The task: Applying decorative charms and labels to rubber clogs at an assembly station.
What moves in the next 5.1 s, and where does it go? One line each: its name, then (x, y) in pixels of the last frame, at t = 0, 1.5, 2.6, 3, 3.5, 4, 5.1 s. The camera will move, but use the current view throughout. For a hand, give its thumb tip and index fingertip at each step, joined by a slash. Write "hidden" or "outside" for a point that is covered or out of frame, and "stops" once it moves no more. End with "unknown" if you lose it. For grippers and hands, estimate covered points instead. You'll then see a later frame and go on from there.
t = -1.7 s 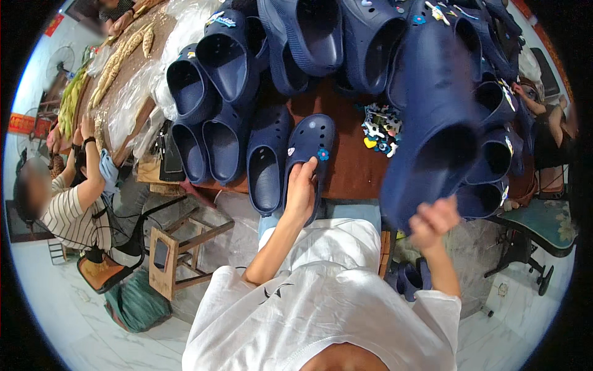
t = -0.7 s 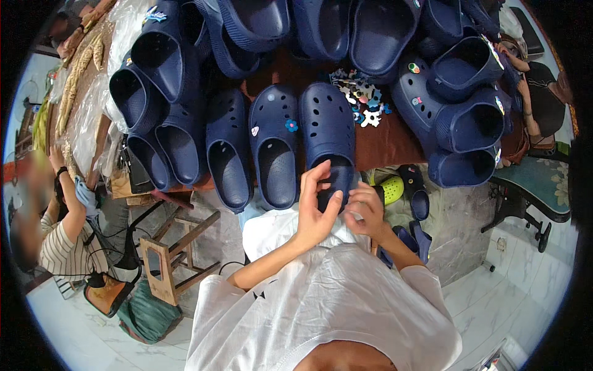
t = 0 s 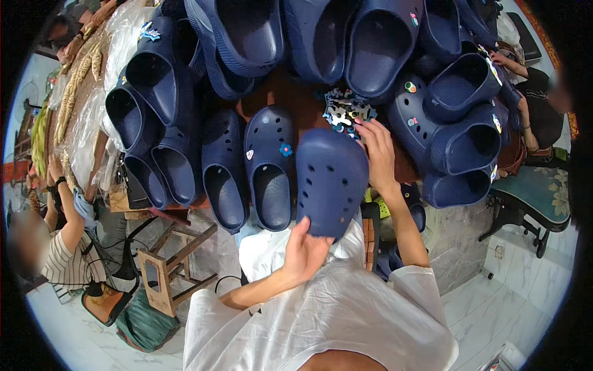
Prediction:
navy rubber clog: (331, 184) (322, 199) (325, 185) (321, 187) (322, 188) (324, 175) (325, 177)
blue and white Alice label charm: hidden hidden hidden hidden (355, 120) (347, 191) (347, 199)
left hand: (303, 215)/(322, 197) (296, 220)/(319, 208) (304, 208)/(325, 195) (311, 206)/(319, 194) (318, 202)/(320, 184) (333, 202)/(329, 185) (346, 217)/(339, 198)
right hand: (361, 142)/(360, 126) (325, 106)/(335, 85) (349, 128)/(357, 109) (351, 130)/(358, 118) (354, 127)/(359, 121) (353, 191)/(355, 180) (348, 199)/(353, 191)

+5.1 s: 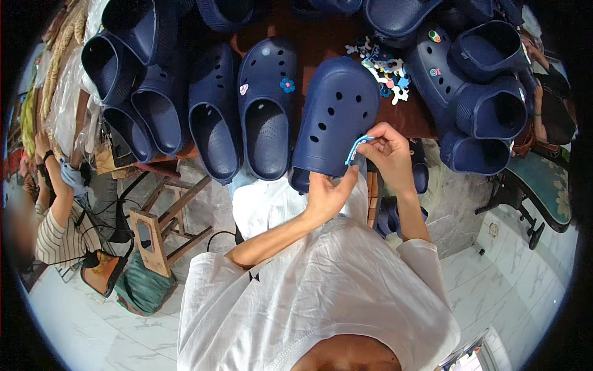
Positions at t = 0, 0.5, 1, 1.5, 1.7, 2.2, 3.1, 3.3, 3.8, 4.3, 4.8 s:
navy rubber clog: (334, 121) (326, 139) (329, 136) (325, 135) (325, 133) (327, 133) (326, 129) (327, 132) (335, 141) (339, 141) (340, 145)
blue flower charm: hidden hidden hidden hidden hidden hidden hidden (388, 105) (355, 146) (356, 155) (358, 161)
left hand: (356, 169)/(348, 147) (334, 164)/(334, 146) (315, 152)/(330, 137) (311, 150)/(327, 135) (303, 147)/(323, 130) (300, 142)/(321, 125) (308, 135)/(324, 121) (315, 135)/(327, 124) (331, 150)/(343, 138) (349, 162)/(351, 143) (358, 168)/(360, 150)
right hand: (358, 148)/(364, 140) (352, 144)/(357, 135) (378, 120)/(379, 113) (373, 94)/(382, 77) (380, 108)/(389, 90) (383, 113)/(392, 101) (369, 106)/(376, 98) (385, 108)/(392, 105) (360, 148)/(363, 139) (362, 159)/(362, 150) (364, 162)/(366, 154)

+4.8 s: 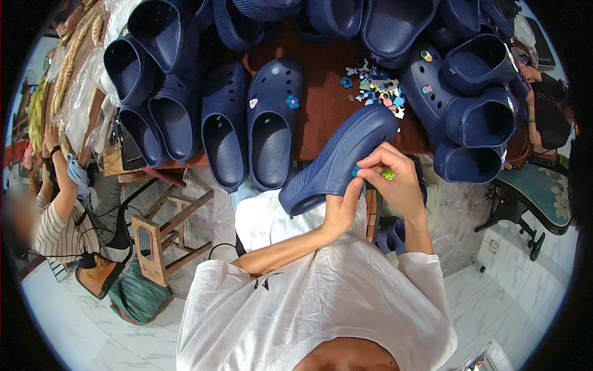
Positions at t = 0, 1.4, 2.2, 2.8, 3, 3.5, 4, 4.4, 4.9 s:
navy rubber clog: (339, 158) (326, 145) (327, 144) (320, 160) (321, 160) (321, 167) (333, 150) (329, 152) (328, 139)
blue and white Alice label charm: hidden (344, 159) (346, 158) (350, 168) (353, 170) (353, 176) (350, 168) (350, 169) (352, 151)
blue flower charm: (356, 172) (307, 146) (309, 141) (324, 165) (327, 166) (335, 173) (314, 149) (314, 150) (307, 135)
yellow heart charm: hidden (371, 127) (345, 115) (357, 130) (361, 132) (363, 139) (353, 121) (350, 122) (346, 98)
left hand: (356, 179)/(358, 163) (312, 151)/(320, 138) (316, 152)/(329, 130) (344, 190)/(347, 187) (346, 190)/(349, 187) (359, 192)/(351, 189) (330, 159)/(337, 146) (331, 158)/(339, 145) (318, 134)/(337, 122)
right hand: (362, 172)/(363, 165) (374, 136)/(378, 128) (349, 122)/(349, 114) (361, 134)/(361, 121) (365, 133)/(366, 110) (365, 141)/(359, 110) (359, 127)/(361, 103) (361, 130)/(357, 117) (359, 165)/(378, 126)

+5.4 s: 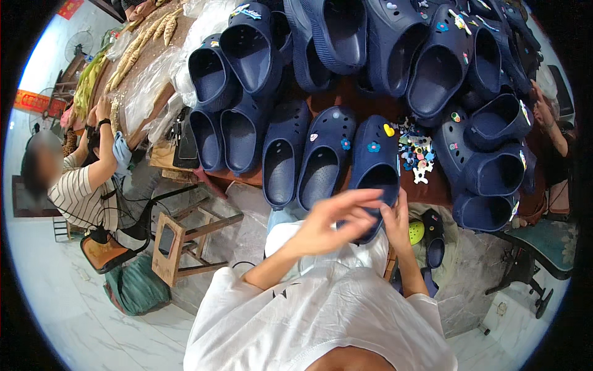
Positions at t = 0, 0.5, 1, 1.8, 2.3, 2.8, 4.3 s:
navy rubber clog: (374, 174) (365, 172) (367, 170) (327, 146) (323, 152) stops
navy rubber clog: (284, 153) (284, 144) (281, 147) (275, 163) (365, 186) (361, 187) (358, 196)
blue and white Alice label charm: (398, 165) (389, 166) (389, 168) (342, 139) stops
blue flower charm: (373, 147) (362, 148) (362, 150) (328, 135) (309, 127) stops
yellow heart charm: (388, 130) (385, 128) (386, 131) (335, 106) stops
white cartoon dog charm: (421, 173) (421, 173) (421, 173) (421, 173) (421, 173) (420, 175) (391, 167)
left hand: (363, 220)/(370, 186) (297, 150)/(285, 150) (288, 161)/(279, 167) (266, 186)/(262, 170) (370, 211)/(365, 210) (378, 209)/(372, 204) (378, 205)/(376, 198)
right hand: (381, 206)/(392, 183) (369, 197)/(395, 175) (334, 202)/(359, 179) (295, 168)/(305, 151) (404, 179)/(397, 170) (410, 185)/(416, 177) (393, 175)/(396, 164)

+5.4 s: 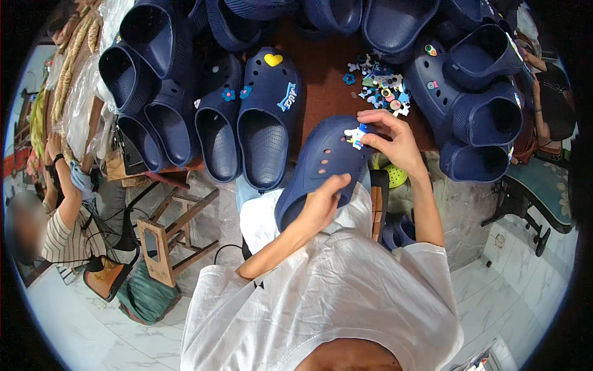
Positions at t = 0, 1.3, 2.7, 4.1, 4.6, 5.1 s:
navy rubber clog: (324, 170) (325, 153) (326, 153) (326, 148) (328, 149) (333, 160)
white cartoon dog charm: (357, 135) (345, 117) (350, 119) (345, 114) (349, 119) (379, 133)
pink oval charm: hidden (396, 105) (351, 164) (347, 158) (350, 165) hidden
round pastel charm: hidden hidden hidden hidden (396, 102) (357, 158)
left hand: (345, 177)/(345, 166) (335, 164)/(332, 147) (340, 170)/(345, 159) (310, 157)/(320, 147) (317, 162)/(324, 152) (350, 179)/(352, 163)
right hand: (364, 142)/(361, 120) (396, 107)/(400, 98) (353, 164)/(359, 154) (393, 110)/(396, 101) (391, 108)/(398, 109) (361, 160)/(364, 155)

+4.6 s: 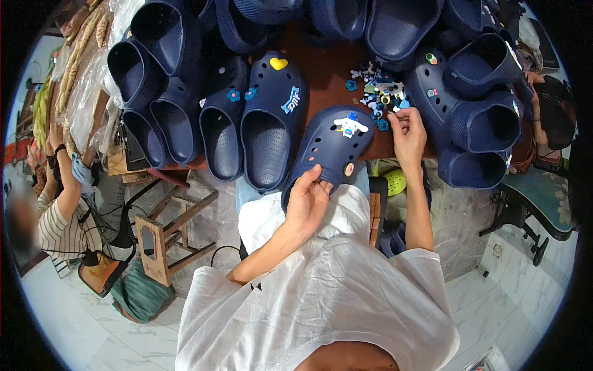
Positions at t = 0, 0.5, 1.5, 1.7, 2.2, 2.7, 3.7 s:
navy rubber clog: (329, 153) (333, 164) (331, 176) (332, 176) (335, 170) (332, 171) (293, 146)
white cartoon dog charm: (350, 124) (379, 138) hidden hidden (387, 145) (388, 144) (313, 90)
pink oval charm: (349, 170) hidden hidden hidden hidden hidden (331, 152)
round pastel charm: (397, 110) (357, 163) (363, 180) (363, 180) (352, 163) (344, 161) (270, 140)
left hand: (317, 166)/(324, 156) (349, 183)/(352, 168) (359, 201)/(359, 189) (359, 201)/(358, 187) (358, 187)/(358, 172) (353, 184)/(354, 169) (288, 184)/(302, 166)
right hand: (392, 116)/(399, 117) (361, 164)/(364, 159) (365, 179)/(371, 176) (365, 179)/(369, 176) (370, 168)/(369, 159) (350, 167)/(349, 157) (307, 206)/(318, 159)

